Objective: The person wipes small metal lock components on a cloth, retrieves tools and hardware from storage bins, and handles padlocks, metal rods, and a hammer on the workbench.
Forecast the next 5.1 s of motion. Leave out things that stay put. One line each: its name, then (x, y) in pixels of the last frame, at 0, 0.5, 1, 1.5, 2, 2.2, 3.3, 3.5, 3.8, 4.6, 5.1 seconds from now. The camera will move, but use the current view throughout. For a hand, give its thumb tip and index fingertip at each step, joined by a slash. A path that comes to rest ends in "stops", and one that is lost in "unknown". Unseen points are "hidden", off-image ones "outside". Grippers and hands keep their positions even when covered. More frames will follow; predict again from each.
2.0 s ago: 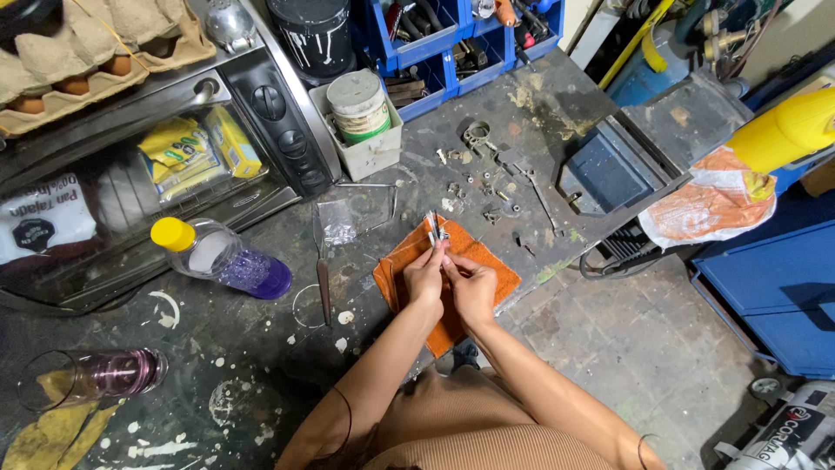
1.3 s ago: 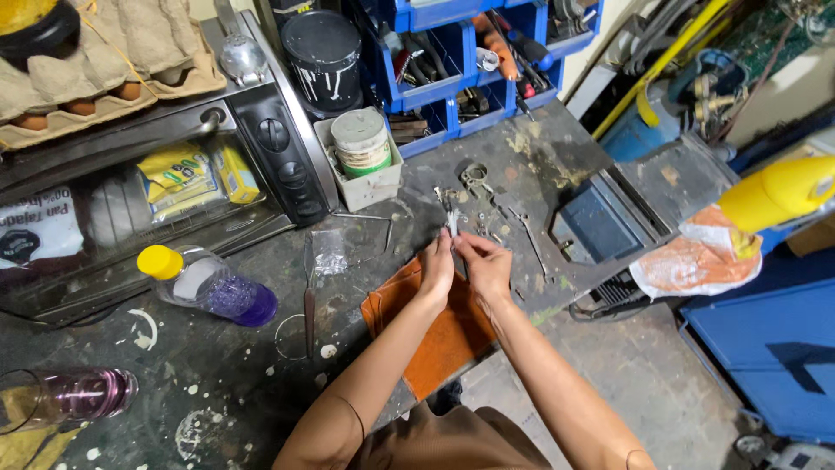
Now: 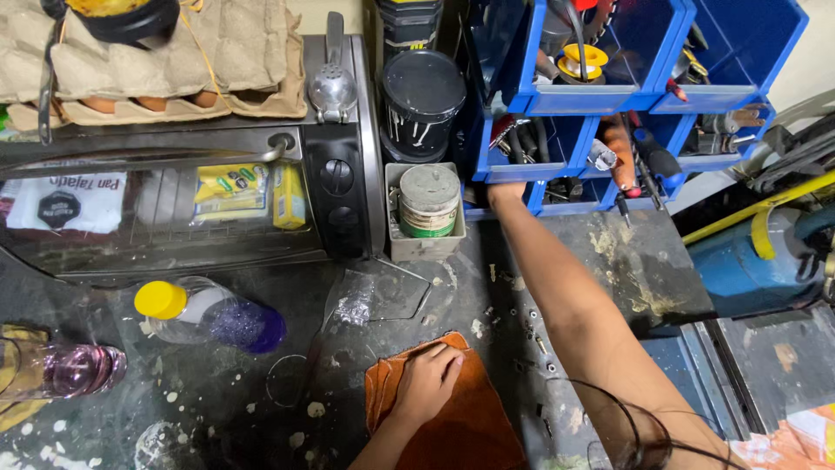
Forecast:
bunch of small metal lock parts: (528, 333) (528, 333) (528, 333) (528, 333) (528, 333) (528, 333) (456, 415) (445, 410) (452, 414) stops
left hand: (459, 358)/(460, 359) (462, 362)/(458, 360) (479, 313)/(480, 296) (470, 325)/(474, 317) (472, 330)/(470, 313) (492, 282)/(488, 264) (425, 379)/(429, 371) (425, 408)/(424, 391) (489, 357)/(490, 331) (484, 356)/(486, 346) (476, 373)/(470, 357)
right hand: (489, 155)/(484, 145) (543, 273)/(546, 264) (535, 399)/(540, 394) (487, 331)/(489, 320) (459, 409)/(466, 403) (494, 381)/(503, 376) (460, 431)/(463, 422) (456, 423)/(463, 415) (544, 361)/(556, 354) (527, 372)/(532, 370) (504, 387)/(510, 382)

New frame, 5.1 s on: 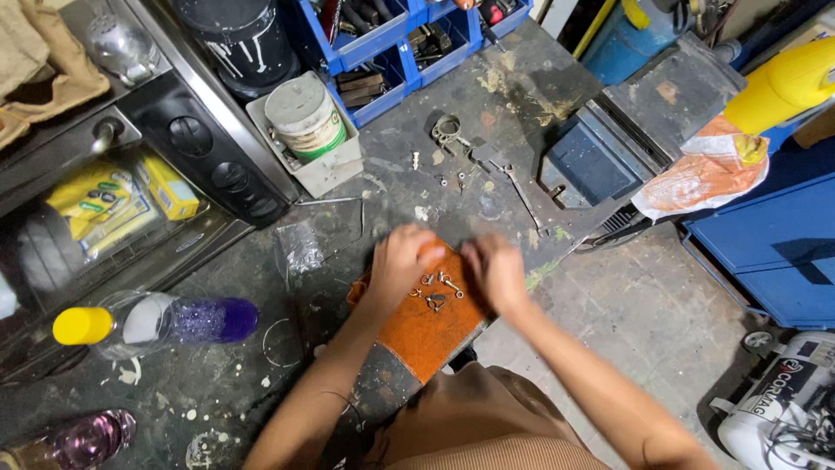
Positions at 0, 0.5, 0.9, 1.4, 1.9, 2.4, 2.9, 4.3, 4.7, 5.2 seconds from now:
orange cloth: (425, 308) (425, 308) (425, 308) (425, 308) (425, 308) (425, 308) (425, 308) (420, 300) (410, 278) (396, 264)
small shiny metal pin: (415, 161) (415, 161) (415, 161) (415, 161) (415, 161) (410, 166) (406, 237) (407, 280) hidden hidden
left hand: (440, 252)/(429, 242) (441, 191)/(438, 186) (429, 199)/(436, 185) (417, 298)/(418, 289) (427, 253)/(422, 248) (407, 168)/(404, 164) (403, 237)/(397, 239) (443, 373)/(437, 345) (415, 297)/(412, 301) (415, 291)/(403, 265)
right hand: (467, 251)/(472, 244) (455, 189)/(458, 184) (463, 216)/(463, 208) (435, 275)/(435, 263) (461, 190)/(466, 188) (473, 189)/(467, 174) (475, 182)/(476, 175) (488, 302)/(499, 292) (474, 265)/(486, 264) (420, 289)/(416, 258)

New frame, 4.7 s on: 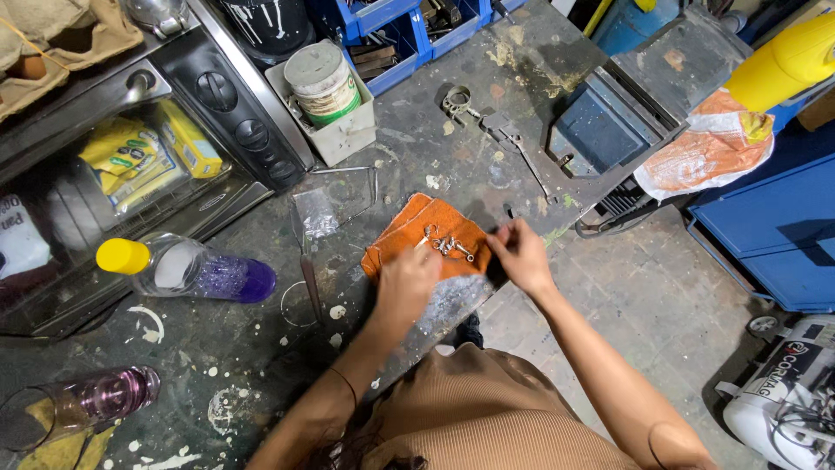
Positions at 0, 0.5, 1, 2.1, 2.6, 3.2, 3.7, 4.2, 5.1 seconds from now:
orange cloth: (431, 245) (417, 231) (417, 240) (419, 232) (420, 240) (425, 259) (424, 256) (433, 272) (441, 270)
bunch of small metal lock parts: (446, 245) (446, 245) (446, 245) (446, 245) (446, 245) (446, 245) (446, 245) (446, 245) (432, 259)
left hand: (434, 267)/(430, 271) (432, 263)/(421, 238) (436, 269)/(425, 238) (437, 262)/(425, 234) (437, 247)/(426, 225) (411, 272)/(421, 253) (427, 323)/(434, 308) (420, 234)/(415, 224) (412, 266)/(409, 253)
right hand: (490, 239)/(502, 239) (438, 259)/(434, 230) (444, 253)/(440, 232) (442, 251)/(439, 229) (459, 235)/(452, 224) (479, 251)/(479, 246) (466, 201)/(471, 199) (469, 251)/(470, 243) (427, 276)/(420, 242)

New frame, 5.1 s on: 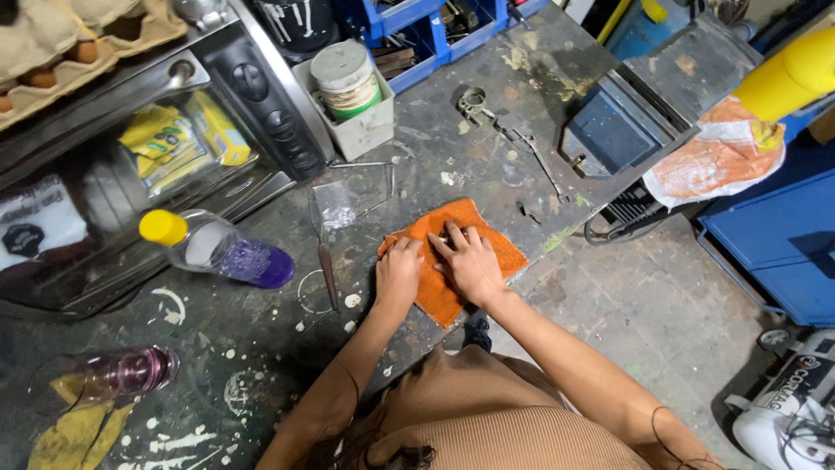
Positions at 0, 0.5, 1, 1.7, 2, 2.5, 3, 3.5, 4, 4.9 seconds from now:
bunch of small metal lock parts: (442, 251) (444, 261) (447, 264) (459, 248) (461, 246) (467, 237) stops
left hand: (422, 258)/(419, 245) (424, 256)/(417, 234) (445, 267)/(439, 259) (463, 262)/(450, 246) (463, 254)/(450, 244) (463, 258)/(456, 250) (454, 277)/(453, 257) (458, 290)/(455, 262) (450, 291)/(452, 263) (430, 89)/(430, 75)
right hand: (437, 267)/(430, 234) (449, 272)/(448, 256) (453, 274)/(446, 256) (463, 260)/(458, 243) (461, 254)/(460, 237) (466, 218)/(462, 215) (421, 86)/(421, 86) (386, 66)/(393, 52) (387, 76)/(386, 73) (487, 208)/(484, 206)

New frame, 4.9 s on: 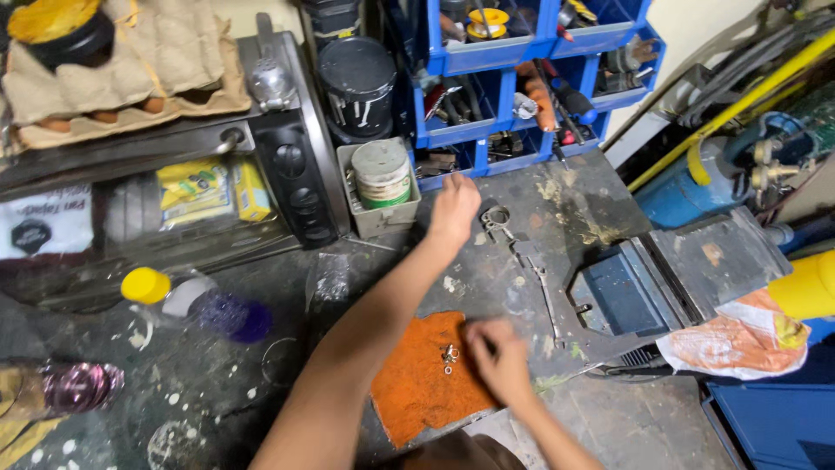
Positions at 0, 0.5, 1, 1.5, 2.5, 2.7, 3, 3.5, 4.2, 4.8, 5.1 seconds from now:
bunch of small metal lock parts: (449, 356) (445, 361) (443, 363) (443, 359) (455, 188) (434, 181) (425, 177) hidden hidden hidden hidden
left hand: (455, 201)/(458, 189) (438, 170)/(434, 173) (447, 186)/(441, 176) (431, 349)/(429, 344) (422, 387)/(438, 357) (440, 371)/(441, 357) (448, 366)/(443, 358) (433, 362)/(437, 350) (447, 204)/(451, 193) (428, 160)/(429, 162) (430, 167)/(431, 167)
right hand: (475, 337)/(473, 334) (432, 394)/(439, 370) (442, 375)/(446, 356) (443, 368)/(443, 353) (445, 188)/(444, 183) (430, 184)/(427, 179) (436, 179)/(436, 174) (455, 375)/(458, 363) (437, 364)/(438, 352) (445, 368)/(439, 346) (446, 360)/(446, 348)

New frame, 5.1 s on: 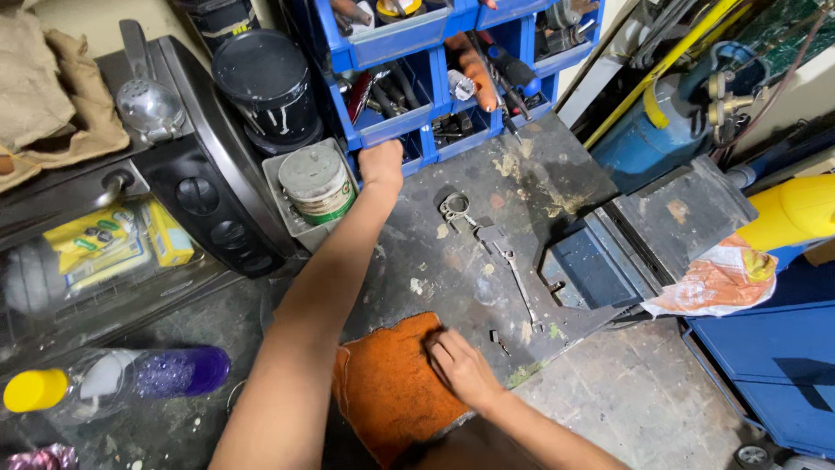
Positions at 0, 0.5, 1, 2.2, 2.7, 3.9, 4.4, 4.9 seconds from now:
orange cloth: (398, 384) (398, 384) (398, 384) (398, 384) (398, 384) (398, 384) (381, 373) (400, 336)
metal ring clamp: (455, 208) (455, 208) (455, 208) (455, 208) (455, 208) (419, 354) hidden hidden
left hand: (386, 146)/(387, 145) (427, 322)/(415, 321) (413, 331)/(410, 332) (394, 163)/(391, 161) (437, 209)/(444, 197) (409, 369)/(419, 355) (393, 432)/(380, 403) (391, 342)/(385, 320)
right hand: (432, 360)/(430, 348) (438, 365)/(439, 358) (436, 352)/(436, 344) (406, 159)/(400, 151) (465, 168)/(464, 158) (470, 376)/(481, 376) (396, 391)/(402, 359) (416, 362)/(421, 339)

